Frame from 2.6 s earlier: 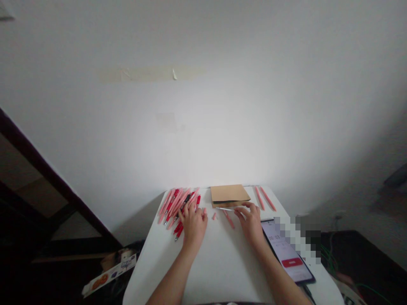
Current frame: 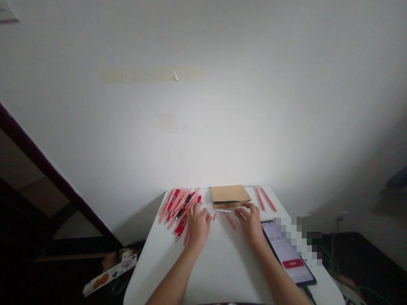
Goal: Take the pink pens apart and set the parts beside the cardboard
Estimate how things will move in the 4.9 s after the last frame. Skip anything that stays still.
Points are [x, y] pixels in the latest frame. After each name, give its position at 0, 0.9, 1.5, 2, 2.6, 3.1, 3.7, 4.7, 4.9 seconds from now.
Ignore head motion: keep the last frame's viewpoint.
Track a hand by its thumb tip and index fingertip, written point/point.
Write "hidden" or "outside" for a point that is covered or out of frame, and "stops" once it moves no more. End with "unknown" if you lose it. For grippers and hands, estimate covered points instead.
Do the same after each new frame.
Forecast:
white pen refill: [226, 211] [222, 216] [223, 213] [215, 214] [211, 212] [210, 214] stops
left hand: [209, 216]/[209, 216] [215, 217]/[216, 217] [214, 216]/[214, 218] [209, 220]/[211, 222] [211, 217]/[211, 219] [210, 222]/[212, 221] [208, 220]/[209, 218] [199, 210]/[197, 198] [202, 210]/[198, 201]

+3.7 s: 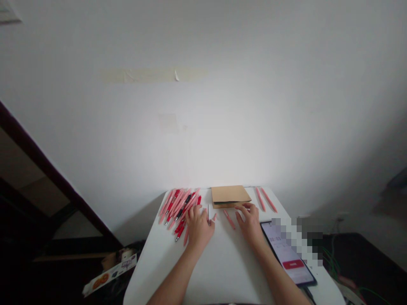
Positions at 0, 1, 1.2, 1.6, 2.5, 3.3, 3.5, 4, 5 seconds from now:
left hand: [208, 220]/[209, 219] [199, 210]/[197, 198] [202, 211]/[198, 201] [201, 212]/[199, 205] [215, 220]/[215, 219] [213, 217]/[214, 218] [209, 214]/[210, 214] [207, 213]/[208, 212] [206, 213]/[208, 212]
right hand: [238, 212]/[234, 207] [240, 214]/[236, 205] [239, 216]/[235, 205] [239, 217]/[235, 205] [229, 218]/[224, 216] [230, 220]/[223, 216] [229, 219]/[221, 216] [227, 221]/[218, 216] [226, 223]/[221, 225]

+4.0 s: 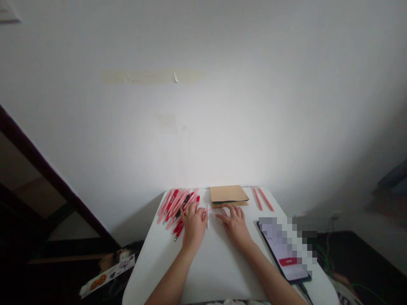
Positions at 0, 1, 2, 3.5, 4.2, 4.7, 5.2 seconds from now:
pink pen grip section: [203, 215] [204, 215] [213, 215] [215, 218] [208, 214] [203, 216] [203, 215]
left hand: [205, 212]/[206, 211] [204, 213]/[206, 212] [214, 216]/[215, 216] [217, 219]/[218, 219] [210, 214]/[211, 215] [201, 208]/[201, 207] [202, 209]/[203, 208]
right hand: [225, 220]/[216, 215] [224, 222]/[219, 224] [228, 216]/[224, 215] [227, 216]/[224, 215] [225, 220]/[223, 220] [210, 246]/[208, 246] [216, 230]/[214, 230]

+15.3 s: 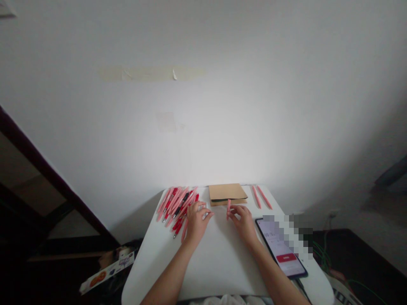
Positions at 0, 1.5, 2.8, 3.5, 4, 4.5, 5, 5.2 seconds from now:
pink pen barrel: [229, 208] [227, 210] [227, 215] [226, 216] [227, 214] [229, 210] stops

